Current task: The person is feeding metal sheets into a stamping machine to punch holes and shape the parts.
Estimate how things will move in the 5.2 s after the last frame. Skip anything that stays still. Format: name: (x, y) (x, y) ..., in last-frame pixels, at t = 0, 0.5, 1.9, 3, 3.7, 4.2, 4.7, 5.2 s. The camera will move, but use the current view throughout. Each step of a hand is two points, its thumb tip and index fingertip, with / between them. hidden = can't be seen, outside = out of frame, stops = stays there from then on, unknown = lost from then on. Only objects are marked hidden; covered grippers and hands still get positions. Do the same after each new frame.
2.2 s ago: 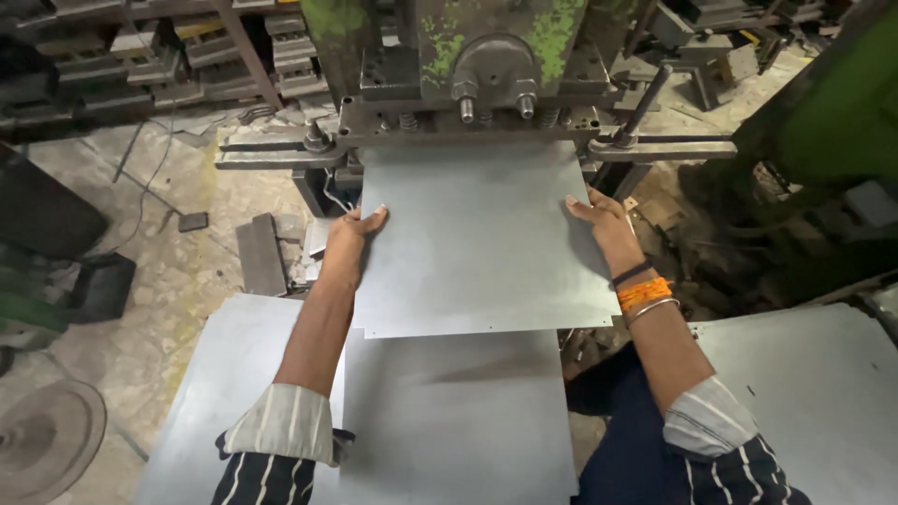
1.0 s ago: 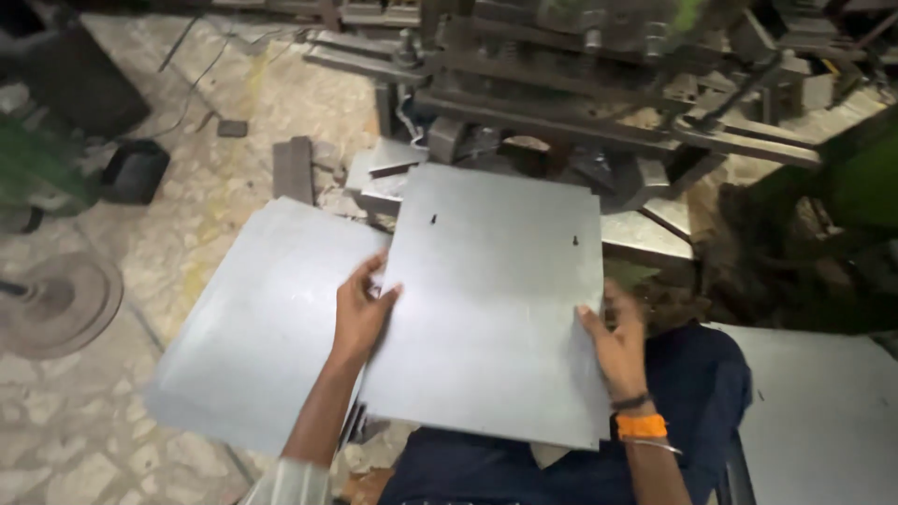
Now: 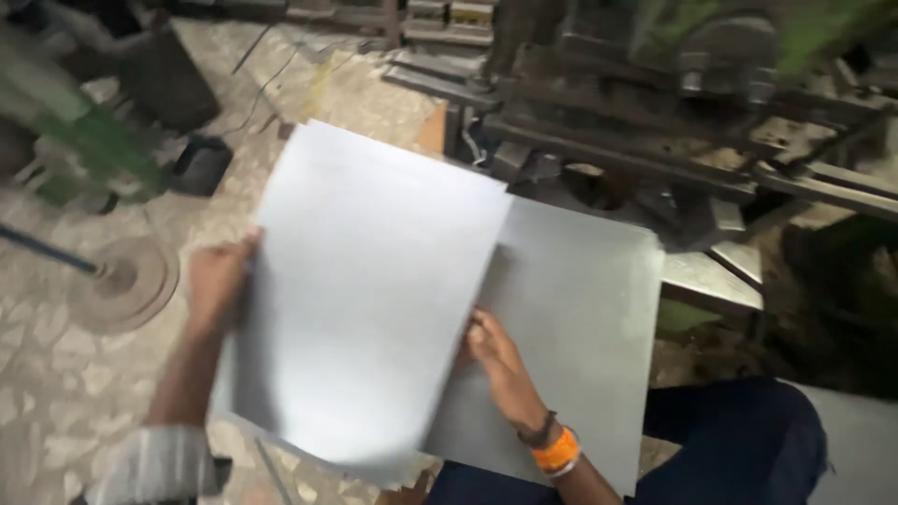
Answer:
grey metal sheet: (365, 295) (674, 277) (688, 215) (616, 374) (612, 428) stops
grey metal sheet: hidden (348, 331) (348, 331) (348, 331) (348, 331) (295, 316) (596, 317) (641, 229)
left hand: (252, 237)/(248, 274) (524, 265)/(498, 227) (543, 175)/(529, 167) (471, 343)/(453, 296) (326, 287)/(278, 272) (188, 261)/(182, 298) (480, 315)/(470, 269) (537, 206)/(523, 185)
right hand: (475, 337)/(466, 309) (734, 287)/(742, 259) (731, 192)/(737, 200) (662, 356)/(674, 325) (407, 331)/(397, 312) (439, 333)/(434, 309) (685, 328)/(700, 297) (724, 216)/(725, 206)

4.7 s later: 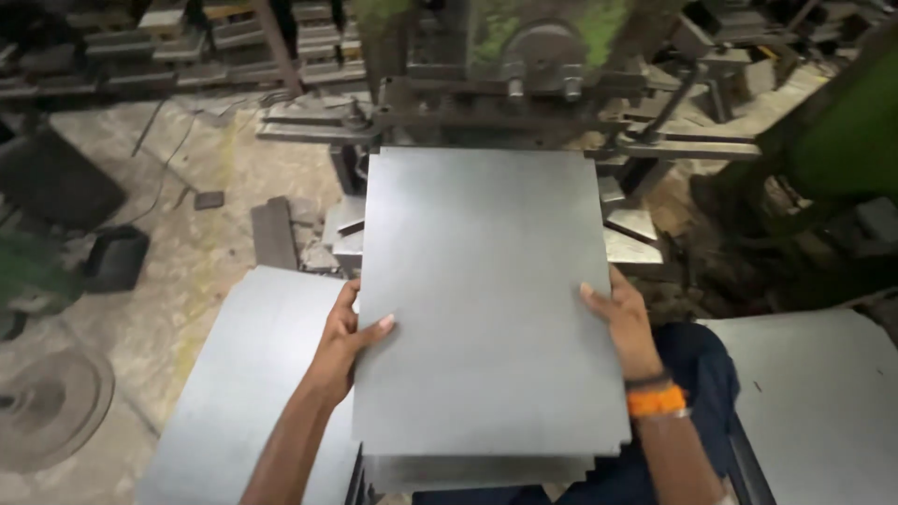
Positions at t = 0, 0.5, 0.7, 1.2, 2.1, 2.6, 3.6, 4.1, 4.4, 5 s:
grey metal sheet: (487, 295) (520, 211) (519, 211) (517, 214) (509, 243) (474, 380) stops
grey metal sheet: (253, 386) (253, 386) (253, 386) (253, 386) (253, 386) (253, 386) (244, 343) (499, 266) (514, 217) (512, 209)
left hand: (392, 320)/(378, 281) (431, 210)/(417, 194) (422, 204)/(407, 189) (430, 201)/(415, 187) (433, 250)/(397, 234) (331, 324)/(297, 288) (77, 335)/(93, 375) (414, 298)/(400, 253) (432, 225)/(405, 208) (429, 200)/(416, 187)
right hand: (579, 288)/(588, 259) (598, 185)/(597, 176) (596, 179)/(598, 166) (588, 179)/(595, 177) (603, 219)/(618, 194) (524, 290)/(543, 247) (371, 340)/(356, 321) (600, 272)/(603, 243) (601, 205)/(609, 183) (588, 191)/(592, 178)

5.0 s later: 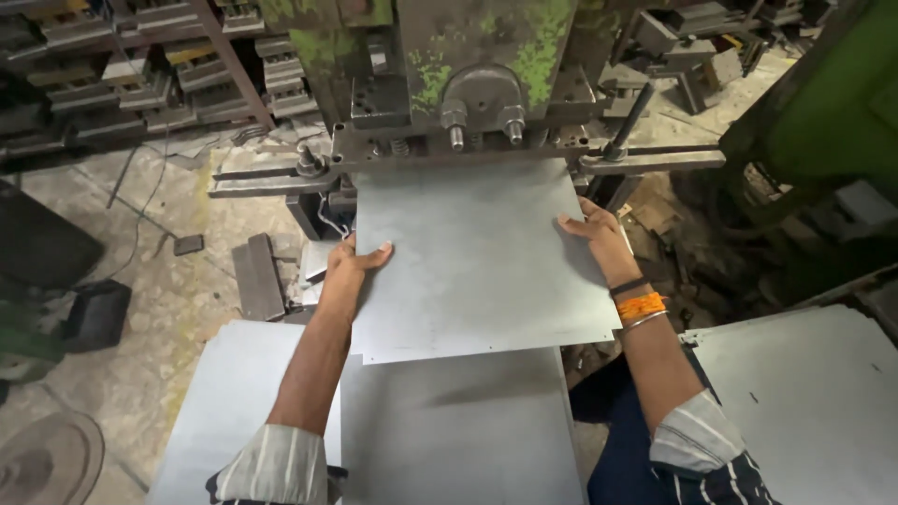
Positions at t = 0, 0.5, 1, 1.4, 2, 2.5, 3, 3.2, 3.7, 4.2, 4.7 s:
grey metal sheet: (477, 250) (471, 251) (427, 377) (461, 427) stops
grey metal sheet: (241, 417) (241, 417) (241, 417) (241, 417) (196, 420) (467, 321) (485, 250) (482, 240) (479, 245) (468, 238) (463, 266)
left hand: (395, 246)/(382, 233) (390, 244)/(380, 232) (360, 395)/(326, 348) (215, 396)/(158, 403) (79, 399)/(84, 431) (383, 357)/(366, 310) (400, 254)/(389, 238) (400, 237)/(386, 220) (396, 238)/(384, 226) (382, 234)/(370, 223) (386, 281)/(351, 262)
right hand: (556, 220)/(559, 206) (561, 213)/(565, 190) (517, 352)/(537, 320) (314, 394)/(294, 368) (347, 415)/(330, 398) (580, 324)/(577, 296) (581, 231)/(586, 210) (572, 217)/(574, 197) (568, 220)/(566, 203) (559, 213)/(560, 199) (567, 253)/(569, 228)

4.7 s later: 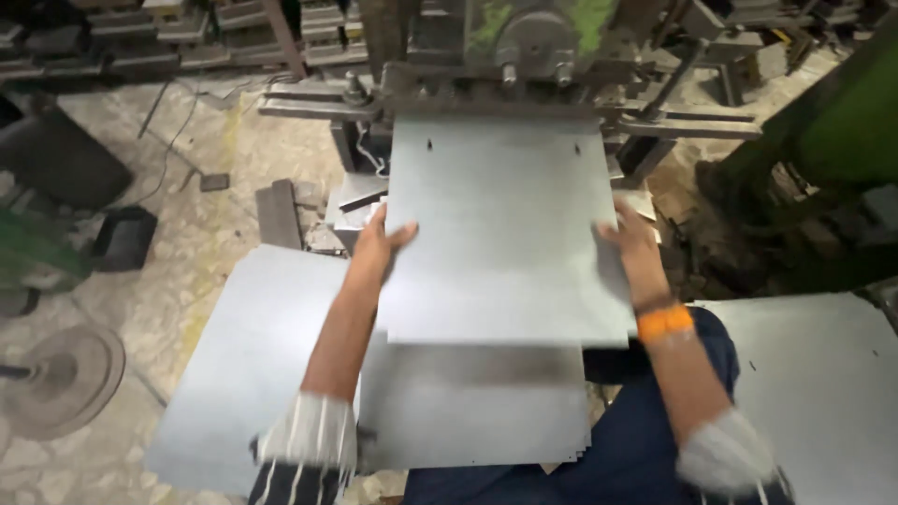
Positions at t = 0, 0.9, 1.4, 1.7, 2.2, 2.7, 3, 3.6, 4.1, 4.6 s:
grey metal sheet: (502, 224) (506, 369) (506, 369) (506, 369) (506, 369) (506, 369) (506, 369) (506, 369) (506, 369) hidden
grey metal sheet: (260, 368) (260, 368) (207, 359) (328, 336) (538, 260) (535, 197) (537, 192) (530, 200) (520, 227) (470, 331)
left hand: (426, 229)/(392, 207) (266, 321)/(210, 321) (93, 344)/(91, 379) (206, 329)/(212, 362) (434, 266)/(421, 247) (447, 190)/(433, 178) (446, 186)/(432, 173) (442, 187)/(428, 175) (437, 234)/(414, 213) (345, 304)/(320, 273)
right hand: (608, 224)/(612, 201) (363, 333)/(346, 305) (374, 346)/(359, 333) (456, 339)/(428, 337) (624, 268)/(632, 243) (607, 178)/(607, 167) (611, 179)/(613, 168) (598, 175)/(603, 173) (602, 222)/(610, 197) (531, 294)/(548, 259)

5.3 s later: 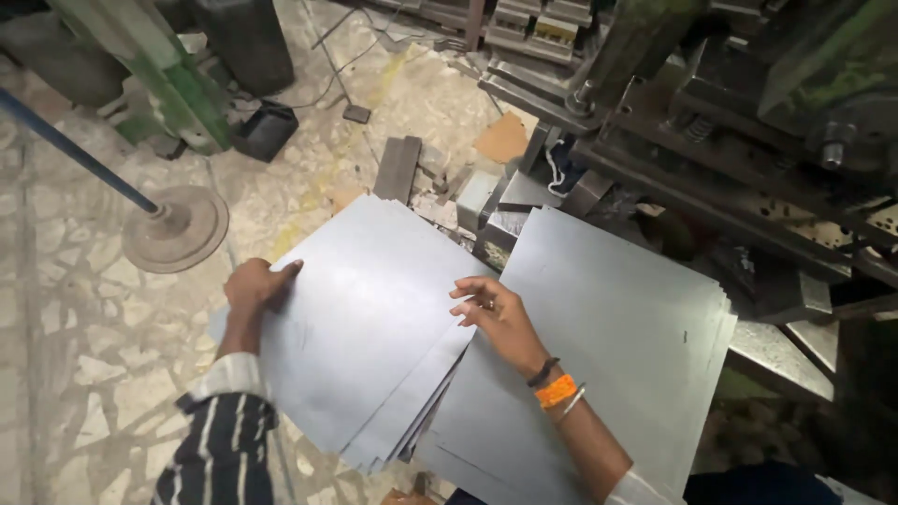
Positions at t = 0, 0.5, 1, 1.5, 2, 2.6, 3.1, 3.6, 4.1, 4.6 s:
grey metal sheet: (372, 323) (477, 281) (715, 328) (733, 274) (726, 270) (724, 263) (641, 365) (598, 395) stops
grey metal sheet: hidden hidden (518, 358) (518, 358) (518, 358) (518, 358) (518, 358) (518, 358) (373, 338) (407, 305)
left hand: (300, 266)/(278, 288) (365, 239)/(363, 257) (612, 293)/(605, 263) (616, 209)/(609, 195) (630, 211)/(621, 200) (627, 202)/(619, 191) (545, 331)/(534, 281) (475, 298)/(474, 266) (319, 270)/(276, 286) (296, 229)/(289, 243)
right hand: (461, 305)/(458, 282) (577, 358)/(571, 340) (820, 377)/(825, 355) (861, 295)/(868, 296) (840, 295)/(843, 282) (842, 281)/(848, 268) (747, 420)/(779, 389) (561, 333)/(570, 292) (429, 315)/(438, 270) (481, 318)/(495, 288)

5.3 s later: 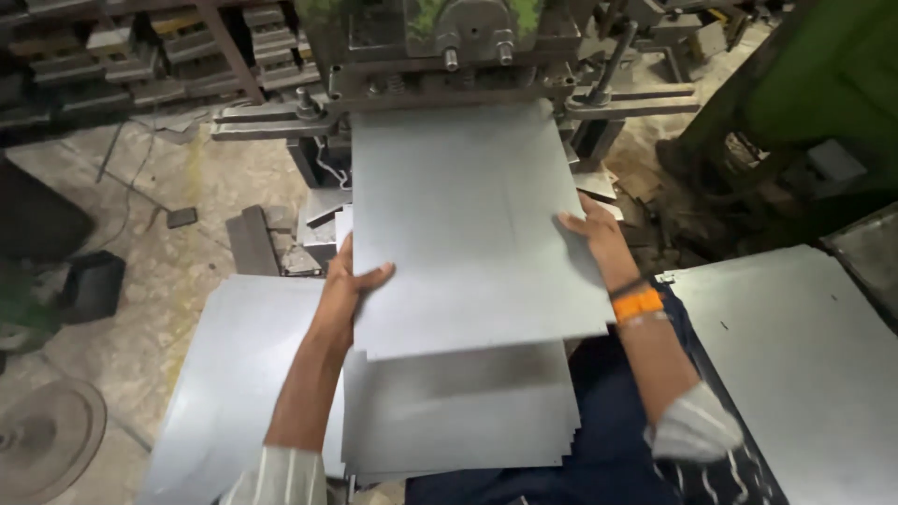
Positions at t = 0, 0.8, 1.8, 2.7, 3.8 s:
grey metal sheet: (470, 224) (456, 181) (444, 281) (411, 321) (411, 321)
grey metal sheet: (246, 390) (246, 390) (246, 390) (252, 395) (473, 224)
left hand: (399, 269)/(364, 228) (380, 191)/(364, 174) (375, 310)/(347, 275) (161, 373)/(112, 414) (390, 267)/(368, 227)
right hand: (549, 218)/(556, 192) (529, 158)/(532, 145) (536, 274)/(544, 242) (295, 352)/(278, 334) (554, 221)/(559, 204)

